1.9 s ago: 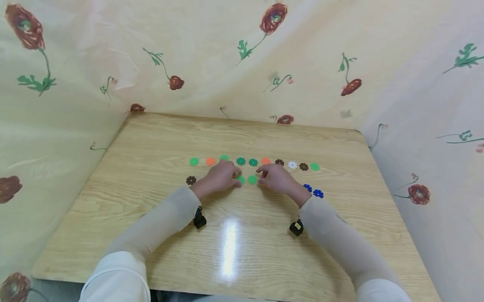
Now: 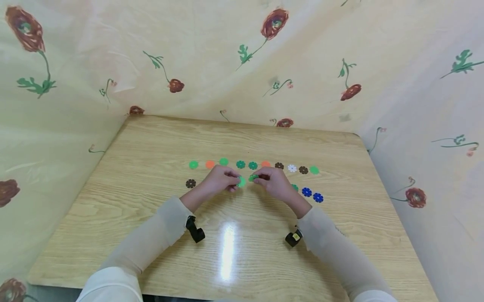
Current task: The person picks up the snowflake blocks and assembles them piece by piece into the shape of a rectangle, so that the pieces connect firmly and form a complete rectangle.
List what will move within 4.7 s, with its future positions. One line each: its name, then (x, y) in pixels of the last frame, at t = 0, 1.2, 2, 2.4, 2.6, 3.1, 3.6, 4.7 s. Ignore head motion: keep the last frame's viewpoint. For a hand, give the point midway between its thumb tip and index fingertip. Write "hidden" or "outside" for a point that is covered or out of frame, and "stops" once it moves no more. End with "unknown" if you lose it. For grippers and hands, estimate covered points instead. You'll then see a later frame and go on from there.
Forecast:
light green snowflake block: (241, 182) (244, 185) (252, 187) (246, 187) (245, 189) (246, 189) (245, 184) (241, 180)
light green snowflake block: (253, 178) (249, 183) (256, 184) (253, 185) (252, 187) (253, 189) (252, 183) (248, 178)
dark green snowflake block: (253, 165) (253, 165) (253, 165) (253, 165) (253, 165) (254, 169) (255, 172) (255, 177)
left hand: (249, 180) (252, 183) (259, 184) (255, 183) (254, 185) (255, 186) (253, 181) (249, 175)
right hand: (260, 181) (258, 186) (264, 187) (267, 176) (264, 172) (262, 171) (263, 172) (262, 175)

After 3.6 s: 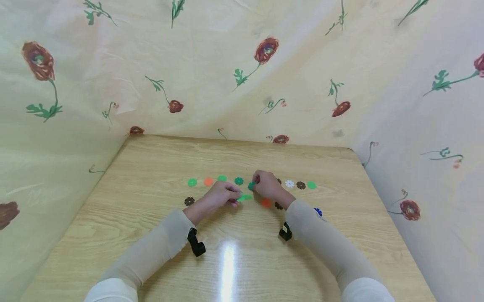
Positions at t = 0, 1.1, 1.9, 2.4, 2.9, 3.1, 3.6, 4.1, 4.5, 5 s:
light green snowflake block: (241, 198) (238, 194) (241, 196) (245, 200) (253, 212) (251, 214) (245, 215) (244, 218) (242, 218) (238, 213)
light green snowflake block: (248, 197) (244, 192) (246, 193) (249, 196) (252, 205) (250, 207) (244, 207) (245, 209) (243, 210) (238, 204)
dark green snowflake block: (252, 186) (251, 191) (252, 192) (254, 193) (251, 197) (249, 199) (245, 199) (245, 202) (243, 203) (239, 198)
left hand: (250, 195) (246, 189) (249, 192) (252, 197) (260, 212) (257, 210) (251, 202) (251, 205) (250, 205) (246, 200)
right hand: (260, 185) (259, 189) (260, 189) (262, 189) (257, 193) (255, 196) (250, 194) (248, 179) (249, 184) (253, 182)

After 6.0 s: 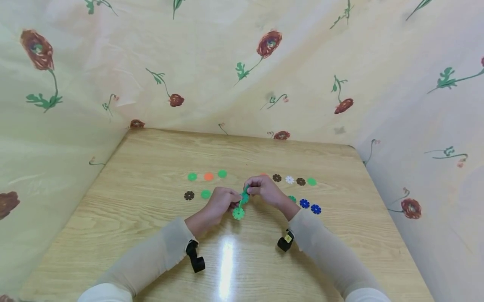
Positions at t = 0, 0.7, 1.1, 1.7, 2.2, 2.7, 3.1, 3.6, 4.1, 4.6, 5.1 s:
light green snowflake block: (238, 213) (240, 217) (243, 216) (243, 218) (244, 219) (240, 222) (240, 222) (236, 226) (238, 230) stops
light green snowflake block: (240, 205) (240, 208) (243, 208) (245, 210) (245, 211) (241, 213) (241, 213) (237, 218) (238, 221) stops
dark green snowflake block: (244, 198) (243, 201) (245, 199) (246, 203) (246, 203) (243, 206) (243, 206) (239, 210) (239, 213) stops
dark green snowflake block: (246, 189) (242, 193) (244, 192) (245, 195) (245, 196) (243, 199) (243, 199) (240, 202) (240, 204) stops
orange snowflake block: (266, 199) (266, 199) (263, 197) (249, 184) (245, 188) (243, 191) (243, 192) (243, 196) stops
brown snowflake block: (279, 200) (279, 200) (279, 200) (279, 200) (279, 200) (279, 200) (279, 200) (279, 200) (276, 198) (256, 189) (247, 190)
right hand: (253, 192) (265, 190) (270, 198) (257, 182) (254, 186) (252, 189) (252, 189) (252, 192) (286, 198) (264, 192) (256, 191)

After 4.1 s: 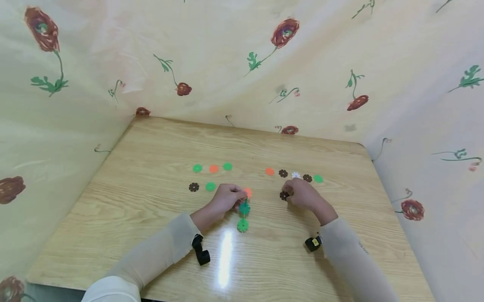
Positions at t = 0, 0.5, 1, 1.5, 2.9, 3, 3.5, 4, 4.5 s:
brown snowflake block: (284, 195) (264, 187) (255, 187) (250, 193) (247, 188) (248, 188) (248, 189) stops
dark green snowflake block: (298, 196) (298, 196) (298, 196) (298, 196) (295, 194) (293, 193) (264, 185) (255, 180) (250, 181)
right hand: (293, 196) (271, 188) (262, 187) (257, 192) (303, 195) (300, 195) (273, 184) (264, 180) (259, 180)

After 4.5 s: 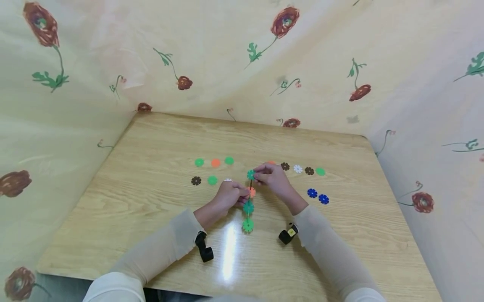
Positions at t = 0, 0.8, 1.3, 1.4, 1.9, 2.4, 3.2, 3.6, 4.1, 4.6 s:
orange snowflake block: (272, 163) (272, 163) (272, 163) (272, 163) (272, 163) (271, 164) (267, 169) (260, 176) (256, 181) (256, 182)
left hand: (258, 193) (254, 196) (253, 189) (252, 182) stops
right hand: (261, 174) (257, 178) (258, 175) (259, 175) (274, 166) (279, 165) (276, 168) (269, 178) (265, 183) (264, 184)

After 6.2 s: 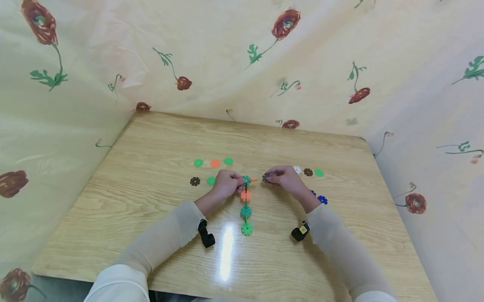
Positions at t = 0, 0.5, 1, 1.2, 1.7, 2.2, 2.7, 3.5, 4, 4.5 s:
white snowflake block: (297, 169) (297, 169) (297, 169) (297, 169) (297, 169) (297, 169) (292, 171) (269, 181) stops
right hand: (275, 177) (269, 180) (269, 179) (270, 178) (270, 179) (301, 168) (300, 174) (276, 182) stops

